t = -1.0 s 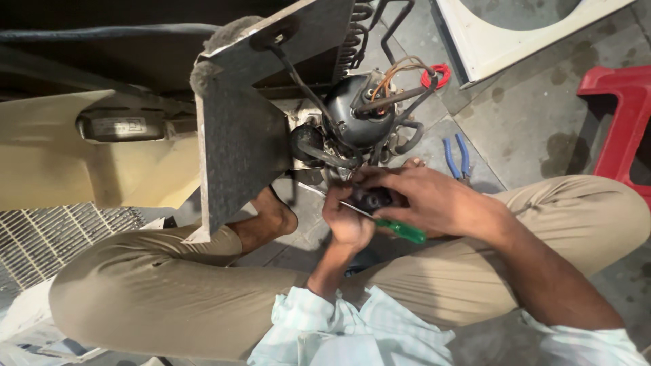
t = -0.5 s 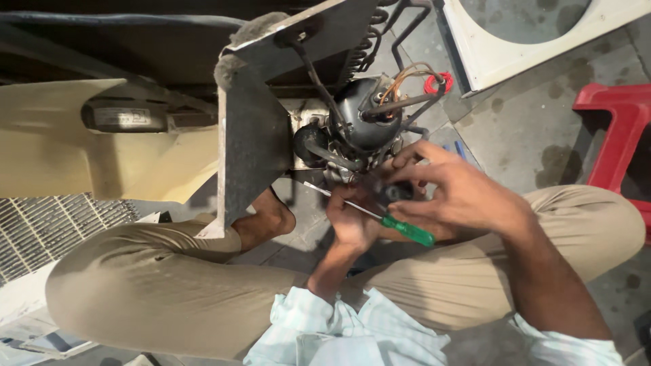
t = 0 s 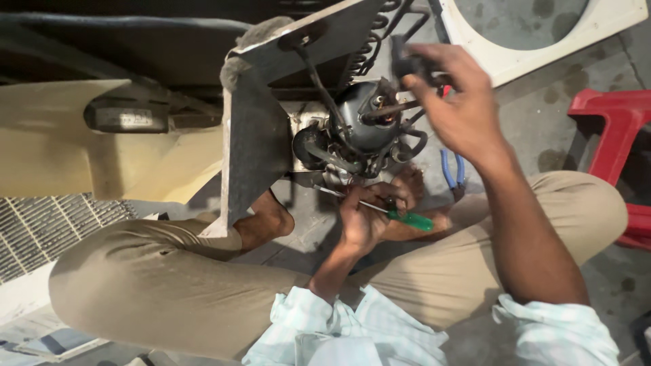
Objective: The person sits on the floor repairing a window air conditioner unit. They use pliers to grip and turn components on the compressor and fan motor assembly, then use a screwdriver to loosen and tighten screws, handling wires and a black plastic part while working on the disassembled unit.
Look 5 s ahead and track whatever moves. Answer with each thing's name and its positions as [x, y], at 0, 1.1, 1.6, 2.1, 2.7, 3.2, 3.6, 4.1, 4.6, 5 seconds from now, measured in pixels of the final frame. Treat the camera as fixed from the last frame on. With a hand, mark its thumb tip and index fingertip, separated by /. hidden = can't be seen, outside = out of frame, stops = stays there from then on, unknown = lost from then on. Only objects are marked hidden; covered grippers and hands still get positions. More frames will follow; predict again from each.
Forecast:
green-handled screwdriver: [392, 215] [393, 222] [376, 230] [373, 235] [379, 237] [388, 253] [382, 236] [385, 234] [380, 218] [378, 220]
black plastic terminal cover: [409, 65] [380, 204] [342, 205] [343, 207] [354, 204] [394, 220] [391, 215] [392, 212] [373, 196] [366, 195]
left hand: [368, 191]/[393, 190] [368, 186]/[392, 192] [323, 185]/[359, 206] [325, 182]/[357, 213] [340, 181]/[369, 207] [392, 193]/[409, 221] [389, 187]/[406, 215] [388, 186]/[412, 211] [348, 175]/[379, 183] [342, 174]/[362, 175]
right hand: [412, 84]/[417, 51] [446, 133]/[449, 128] [450, 159]/[452, 149] unknown

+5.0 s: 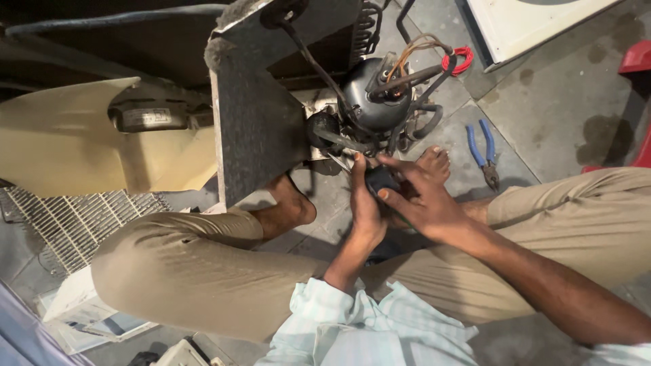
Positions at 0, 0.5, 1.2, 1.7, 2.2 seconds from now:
black plastic terminal cover: [381, 183] [386, 177] [399, 163] [398, 162] [404, 167]
left hand: [354, 161]/[377, 161] [360, 158]/[392, 154] [375, 159]/[397, 165] [375, 158]/[394, 161] [382, 157]/[410, 172]
right hand: [384, 195]/[382, 160] [381, 193]/[390, 157] [395, 175]/[405, 147] [395, 173]/[404, 145] [371, 97]/[385, 60]

